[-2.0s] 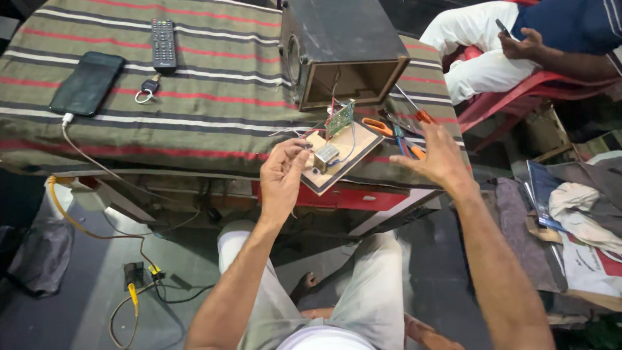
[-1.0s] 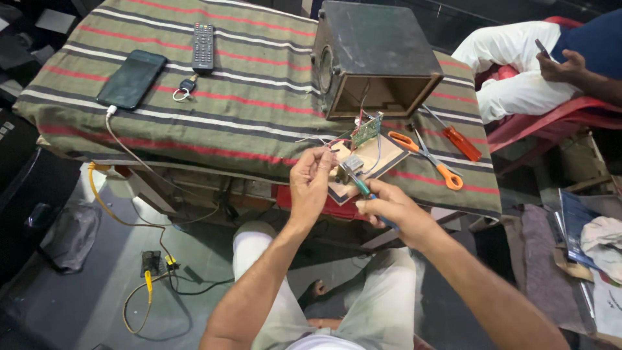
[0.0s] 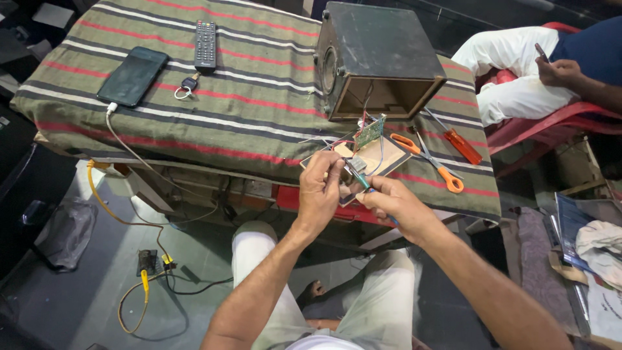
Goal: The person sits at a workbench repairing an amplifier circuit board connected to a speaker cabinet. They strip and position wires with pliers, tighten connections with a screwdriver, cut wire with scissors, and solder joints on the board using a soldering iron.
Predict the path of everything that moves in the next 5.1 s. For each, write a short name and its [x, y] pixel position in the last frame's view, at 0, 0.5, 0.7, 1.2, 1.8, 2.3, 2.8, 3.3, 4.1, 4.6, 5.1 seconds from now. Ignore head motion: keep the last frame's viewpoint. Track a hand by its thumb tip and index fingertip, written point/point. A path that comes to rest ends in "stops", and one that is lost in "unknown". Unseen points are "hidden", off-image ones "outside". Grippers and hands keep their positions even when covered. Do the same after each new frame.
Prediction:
blue-handled wire stripper pliers: [364, 183] [360, 182] [360, 183] [362, 183] [364, 185] [355, 184] [372, 163] [353, 175] [359, 175] [373, 180] [368, 183]
thin red and black wire lead: [340, 156] [336, 153] [336, 153] [336, 154] [338, 156] [335, 158] [342, 162] [333, 178] [330, 160] [338, 174] [339, 175]
left hand: [341, 162]/[341, 161] [337, 159]/[339, 161] [337, 159]/[339, 163] [341, 162]/[343, 164] [340, 169]/[340, 164] [333, 163]/[334, 163] [330, 167]/[336, 162] [330, 188]/[328, 181] [325, 165]/[332, 164] [335, 174]/[337, 173] [337, 179]/[337, 177]
right hand: [361, 198]/[354, 192] [357, 196]/[350, 191] [354, 197]/[347, 191] [360, 196]/[353, 195] [361, 197]/[358, 198] [350, 196]/[346, 196] [355, 174]/[356, 171] [339, 178]/[339, 180] [348, 186]/[353, 180] [384, 191]/[377, 170] [379, 198]/[375, 177]

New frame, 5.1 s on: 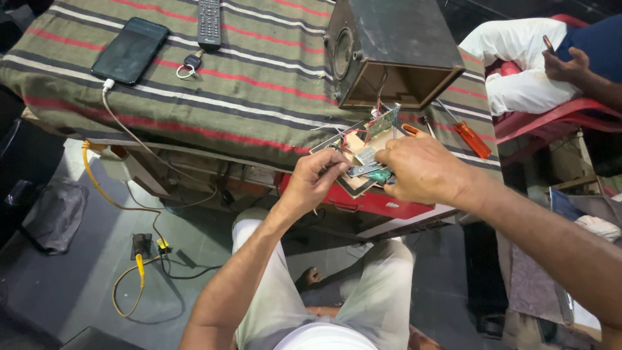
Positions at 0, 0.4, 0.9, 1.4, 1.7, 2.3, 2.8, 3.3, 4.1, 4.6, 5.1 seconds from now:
blue-handled wire stripper pliers: [377, 173] [368, 177] [357, 176] [361, 165] [361, 164] [361, 162] [371, 169] [364, 169] [363, 168] [359, 172] [356, 174]
thin red and black wire lead: [347, 163] [341, 162] [332, 157] [337, 168] [341, 160] [339, 154] [338, 160] [340, 159] [340, 158] [341, 160] [339, 165]
left hand: [345, 167]/[345, 166] [340, 167]/[340, 164] [326, 166]/[327, 160] [336, 183]/[338, 173] [343, 165]/[351, 169] [340, 159]/[343, 161] [339, 171]/[343, 159] [340, 170]/[345, 164] [341, 169]/[344, 162] [340, 172]/[345, 164] [339, 175]/[343, 168]
right hand: [388, 189]/[384, 167] [383, 188]/[379, 171] [371, 186]/[369, 173] [365, 178]/[371, 161] [362, 177]/[367, 161] [363, 175]/[355, 152] [379, 190]/[379, 157] [376, 186]/[374, 153] [374, 186]/[371, 144] [375, 179]/[380, 162] [371, 187]/[376, 175]

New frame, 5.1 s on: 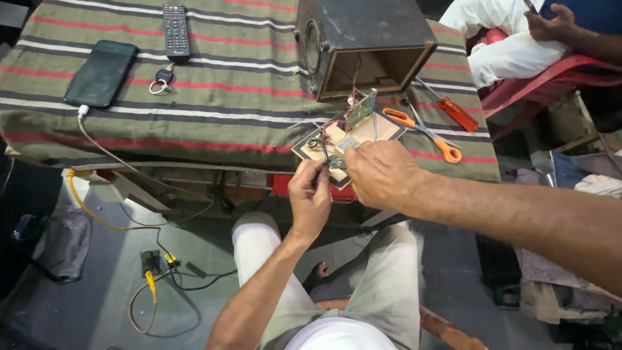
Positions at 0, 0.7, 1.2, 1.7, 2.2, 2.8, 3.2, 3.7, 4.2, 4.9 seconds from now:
blue-handled wire stripper pliers: [343, 164] [331, 163] [332, 163] [333, 162] [334, 158] [336, 158] [339, 159] [339, 160] [338, 156] [414, 109]
thin red and black wire lead: [325, 158] [307, 154] [311, 152] [314, 153] [314, 151] [319, 151] [324, 153] [326, 155] [321, 151] [321, 151]
left hand: [326, 168]/[329, 161] [308, 164]/[313, 156] [312, 161]/[316, 152] [314, 167]/[318, 156] [314, 163]/[320, 157] [320, 165]/[325, 152] [325, 167]/[328, 155] [326, 169]/[331, 158] [321, 167]/[327, 154] [324, 161]/[322, 153]
right hand: [359, 176]/[363, 163] [341, 175]/[345, 157] [341, 175]/[348, 156] [349, 174]/[350, 160] [351, 169]/[351, 156] [355, 170]/[357, 156] [358, 167]/[358, 148] [359, 171]/[361, 157] [358, 164]/[359, 153] [406, 117]/[425, 105]

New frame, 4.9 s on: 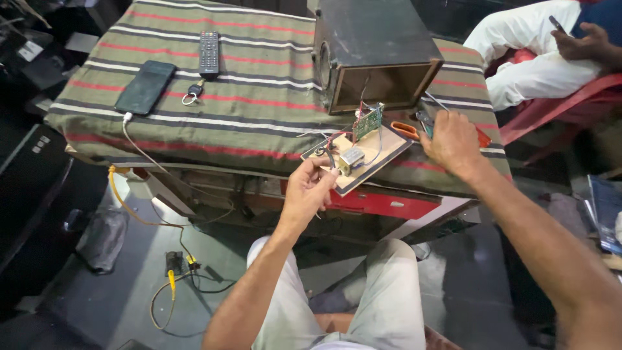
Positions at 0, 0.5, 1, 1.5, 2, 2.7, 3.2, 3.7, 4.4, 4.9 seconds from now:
blue-handled wire stripper pliers: [428, 126] [428, 140] stops
thin red and black wire lead: [331, 162] [328, 163] [328, 162] [330, 162] [333, 162] [332, 158] [325, 141] [326, 144] [323, 135] [327, 135]
left hand: [333, 172]/[333, 164] [324, 168]/[328, 170] [323, 167]/[330, 168] [326, 167]/[334, 168] [328, 167]/[335, 169] [333, 167]/[335, 167] [322, 152]/[333, 161] [327, 148]/[336, 157] [324, 146]/[330, 145] [325, 139]/[335, 141]
right hand: [420, 134]/[440, 123] [397, 139]/[404, 133] [339, 172]/[334, 159] [338, 173]/[336, 160] [340, 178]/[338, 164] [337, 165]/[336, 157] [328, 140]/[330, 142] [326, 142]/[324, 140] [322, 119]/[326, 132] [328, 147]/[325, 130]

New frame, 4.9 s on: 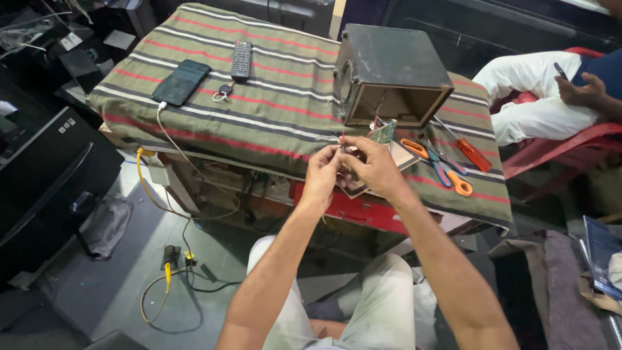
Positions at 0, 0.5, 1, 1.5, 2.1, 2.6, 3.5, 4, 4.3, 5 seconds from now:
thin red and black wire lead: [342, 145] [343, 136] [342, 142] [341, 130] [338, 146] [343, 139] [345, 142] [341, 142] [340, 142] [337, 146]
left hand: [340, 149]/[348, 152] [343, 144]/[350, 143] [338, 156]/[342, 155] [342, 140]/[337, 140] [340, 184]/[342, 182] [328, 152]/[325, 146] [343, 143]/[344, 142] [334, 141]/[338, 142] [334, 141]/[337, 143] [330, 147]/[332, 148]
right hand: [342, 156]/[341, 140] [345, 121]/[342, 133] [343, 113]/[339, 129] [346, 118]/[338, 132] [341, 114]/[339, 129] [354, 122]/[357, 135] [353, 138]/[349, 139] [347, 140]/[341, 142] [345, 142]/[342, 143] [342, 146]/[338, 148]

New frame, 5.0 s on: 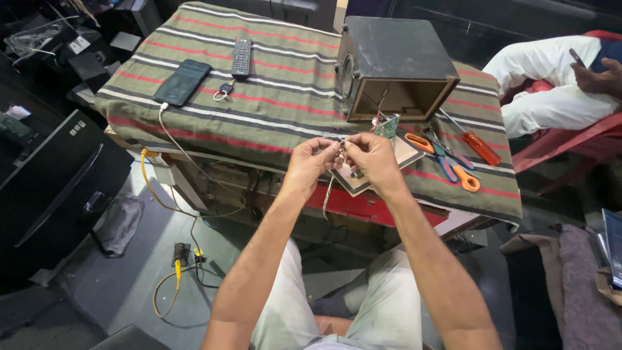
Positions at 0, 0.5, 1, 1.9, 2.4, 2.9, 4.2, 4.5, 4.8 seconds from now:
thin red and black wire lead: [342, 143] [341, 142] [339, 141] [336, 128] [339, 126] [338, 134] [330, 122] stops
left hand: [336, 144]/[337, 145] [336, 145]/[337, 146] [328, 130]/[331, 135] [339, 112]/[344, 120] [337, 106]/[341, 116] [336, 109]/[340, 123] [331, 104]/[340, 114] [326, 98]/[337, 106] [326, 100]/[331, 111]
right hand: [347, 143]/[343, 145] [343, 143]/[340, 146] [352, 141]/[351, 132] [346, 140]/[346, 132] [348, 148]/[347, 139] [348, 150]/[349, 143] [340, 130]/[343, 131] [329, 126]/[330, 124] [330, 129]/[329, 129]

